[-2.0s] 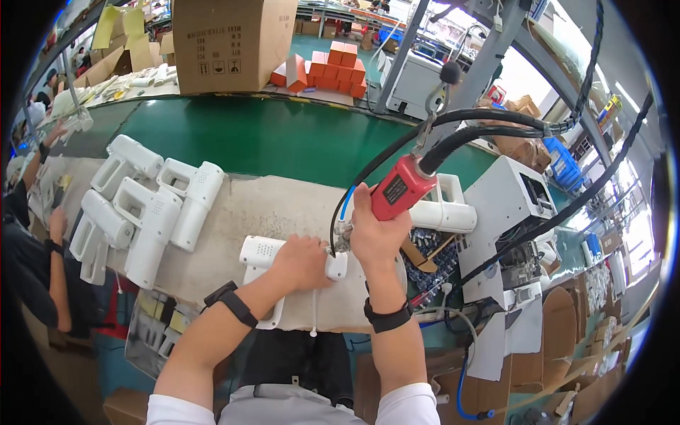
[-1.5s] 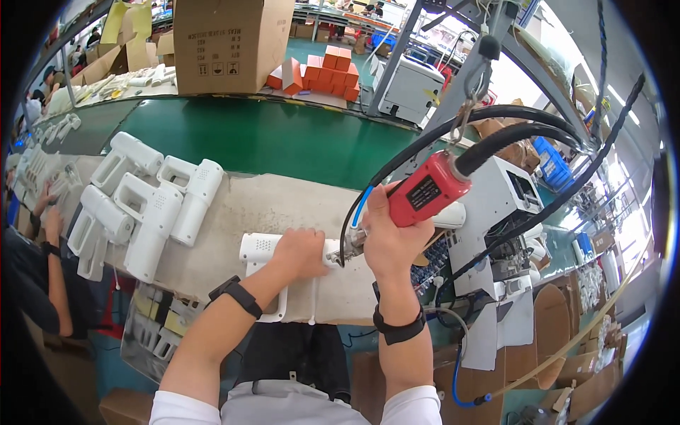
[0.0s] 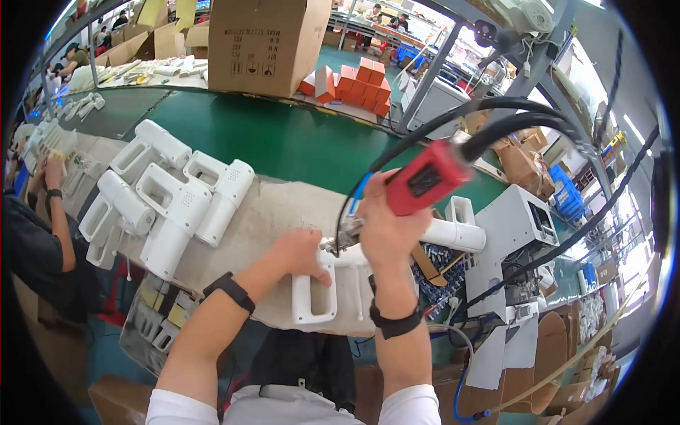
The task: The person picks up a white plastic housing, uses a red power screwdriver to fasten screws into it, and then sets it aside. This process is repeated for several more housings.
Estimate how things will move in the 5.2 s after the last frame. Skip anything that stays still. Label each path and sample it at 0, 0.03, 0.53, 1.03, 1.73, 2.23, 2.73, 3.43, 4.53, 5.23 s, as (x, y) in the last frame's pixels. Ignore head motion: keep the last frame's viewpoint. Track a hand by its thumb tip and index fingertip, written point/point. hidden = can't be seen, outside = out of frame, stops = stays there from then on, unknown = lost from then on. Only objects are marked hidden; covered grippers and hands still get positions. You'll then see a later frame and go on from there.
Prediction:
red power screwdriver: (416, 188) (425, 186) (377, 201) (360, 161) (378, 165) (331, 191) (388, 183) (437, 200) (367, 206) (478, 158)
white plastic housing: (324, 268) (323, 268) (322, 269) (325, 263) (325, 260) (323, 262) (325, 262) (324, 231) (312, 229) (339, 349)
left hand: (325, 287)/(309, 247) (327, 285)/(310, 245) (324, 279)/(313, 235) (312, 273)/(298, 247) (312, 267)/(293, 235) (317, 280)/(310, 247) (315, 278)/(295, 233) (312, 253)/(289, 211) (309, 254)/(293, 214) (298, 357)/(314, 323)
right hand: (362, 177)/(368, 183) (369, 178)/(376, 183) (343, 198)/(349, 204) (318, 157)/(325, 162) (325, 157)/(330, 163) (293, 188)/(303, 197) (335, 174)/(341, 183) (378, 185)/(390, 185) (315, 207)/(323, 210) (466, 172)/(482, 163)

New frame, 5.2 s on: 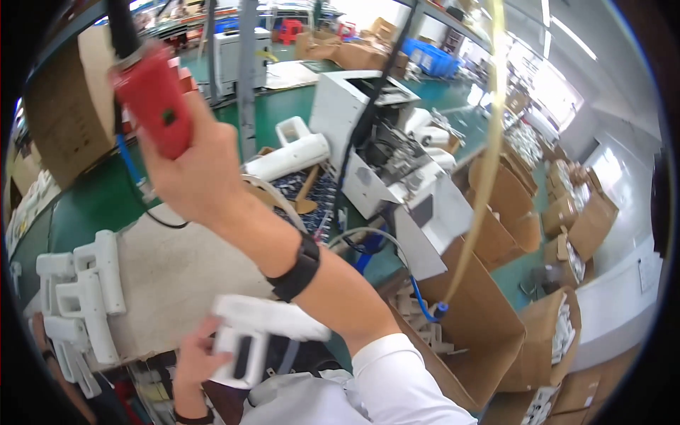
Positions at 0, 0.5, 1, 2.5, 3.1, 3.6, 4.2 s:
red power screwdriver: (155, 108) (211, 142) (195, 151) (209, 161) (209, 162) (201, 168) (156, 175)
white plastic housing: (87, 310) (87, 310) (92, 303) (180, 283) (183, 282) (187, 282) (200, 279)
left hand: (229, 357)/(220, 319) (288, 320)/(282, 295) (121, 347)/(92, 327) (229, 272)/(204, 252) (225, 264)/(205, 255) (197, 288)/(174, 256) (214, 288)/(190, 270)
right hand: (150, 129)/(166, 107) (170, 162)/(181, 157) (162, 168)/(170, 170) (177, 174)/(188, 178) (171, 181)/(185, 180) (167, 181)/(177, 182) (133, 191)/(144, 195)

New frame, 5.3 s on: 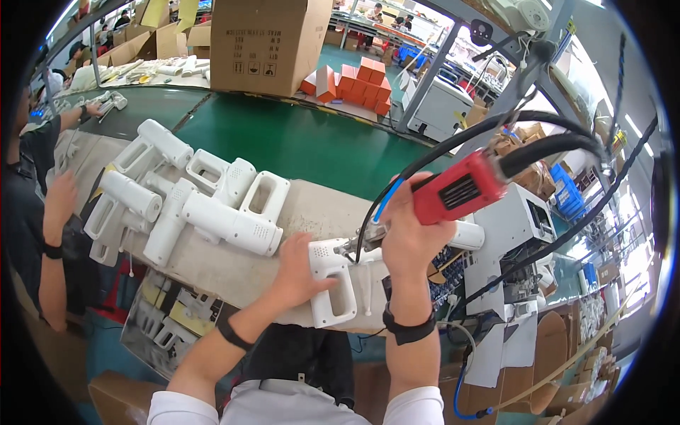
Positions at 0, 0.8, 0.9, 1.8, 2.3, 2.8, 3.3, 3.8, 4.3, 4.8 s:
red power screwdriver: (446, 195) (371, 176) (370, 177) (369, 197) (383, 199) (477, 221) (419, 225) (420, 221) (367, 222) (427, 159)
white plastic housing: (337, 269) (344, 270) (344, 270) (345, 272) (346, 269) (339, 238) (338, 233) (335, 233) (327, 234) (327, 354)
left hand: (332, 284)/(307, 233) (339, 287)/(315, 242) (339, 287)/(316, 242) (338, 284)/(324, 241) (338, 285)/(318, 240) (329, 260)/(310, 222) (330, 254)/(312, 220) (330, 255)/(313, 221) (327, 255)/(314, 221) (297, 364)/(307, 319)
right hand: (398, 177)/(403, 180) (337, 170)/(342, 177) (335, 171)/(341, 178) (331, 190)/(339, 198) (349, 195)/(355, 203) (420, 202)/(432, 201) (382, 217)/(389, 218) (369, 214)/(377, 214) (333, 221)/(339, 224) (416, 188)/(441, 171)

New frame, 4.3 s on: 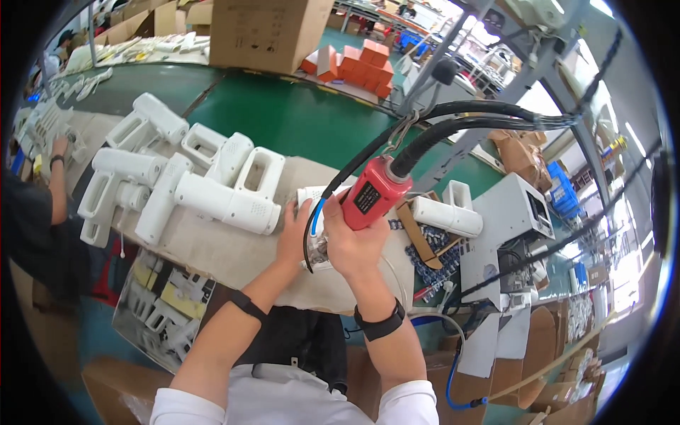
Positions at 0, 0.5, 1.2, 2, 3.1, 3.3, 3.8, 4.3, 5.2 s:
red power screwdriver: (370, 199) (438, 134) (483, 205) (492, 216) (419, 187) (469, 204) (424, 210) (431, 162) (444, 182)
white plastic housing: (323, 212) (322, 337) hidden hidden hidden hidden hidden hidden hidden
white plastic housing: (237, 198) (237, 198) (237, 198) (305, 247) (297, 247) (300, 247) (296, 245) (321, 256) (333, 245)
left hand: (322, 235)/(309, 199) (292, 348)/(302, 301) (325, 279)/(330, 255) (305, 285)/(320, 265) (348, 267)/(341, 240) (354, 267)/(343, 240) (341, 273)/(339, 235) (323, 276)/(310, 234) (335, 264)/(321, 225)
right hand: (334, 196)/(340, 200) (425, 164)/(450, 148) (442, 196)/(450, 191) (456, 201)/(463, 196) (393, 175)/(393, 186) (429, 183)/(431, 186) (393, 200)/(396, 203) (388, 149)/(392, 158) (400, 168)/(405, 172)

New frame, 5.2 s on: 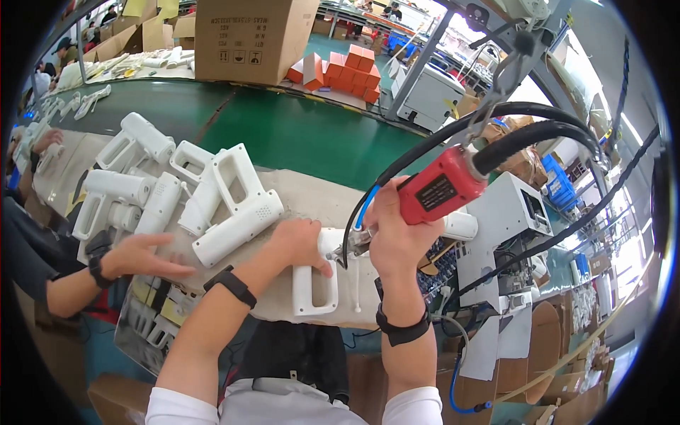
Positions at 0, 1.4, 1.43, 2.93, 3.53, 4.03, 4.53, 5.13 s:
red power screwdriver: (431, 192) (341, 158) (343, 161) (358, 193) (434, 215) (446, 213) (362, 209) (453, 173)
white plastic housing: (324, 258) (317, 253) (317, 253) (319, 258) (325, 227) (326, 226) (313, 224) (318, 317)
left hand: (328, 277)/(312, 237) (317, 269)/(297, 242) (317, 269)/(298, 241) (319, 275)/(293, 227) (316, 245)/(298, 213) (317, 242)/(299, 210) (314, 241)/(300, 212) (256, 322)/(256, 280)
right hand: (383, 181)/(389, 184) (309, 155)/(313, 162) (310, 155)/(314, 162) (320, 187)/(324, 193) (388, 202)/(395, 201) (385, 198)/(390, 200) (319, 205)/(326, 211) (432, 178)/(443, 174)

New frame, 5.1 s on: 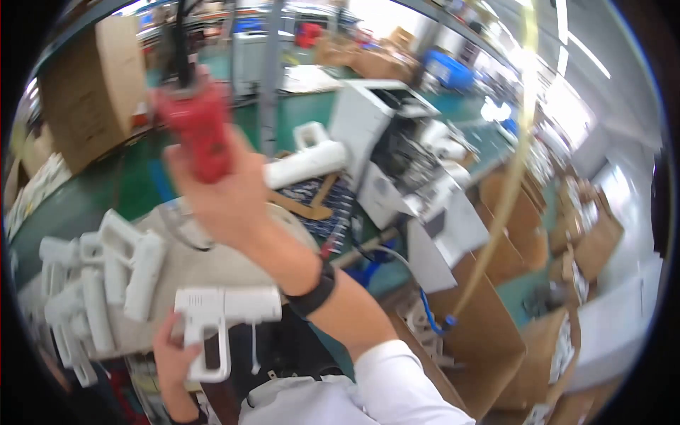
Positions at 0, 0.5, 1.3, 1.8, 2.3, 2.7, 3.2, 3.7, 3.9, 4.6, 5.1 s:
red power screwdriver: (198, 133) (224, 162) (270, 197) (264, 151) (227, 153) (231, 153) (226, 178) (183, 147) (185, 149) (209, 152) (209, 178)
white plastic housing: (138, 263) (138, 263) (190, 265) (194, 278) (193, 283) (193, 281) (191, 279) (217, 276) (216, 277) (223, 261) (224, 259)
left hand: (198, 346)/(179, 311) (388, 329)/(391, 310) (234, 292)/(214, 253) (236, 264)/(217, 249) (241, 266)/(215, 253) (238, 264)/(215, 252) (237, 270)/(209, 242) (229, 286)/(204, 262) (230, 287)/(203, 261) (233, 270)/(206, 249) (220, 272)/(188, 248)
right hand: (175, 153)/(194, 140) (186, 188)/(200, 163) (229, 207)/(237, 195) (226, 156)/(231, 150) (195, 164)/(202, 168) (194, 167)/(202, 168) (198, 189)/(205, 190) (154, 163)/(161, 160) (156, 168)/(165, 168) (171, 170)/(181, 173) (180, 187)/(187, 187)

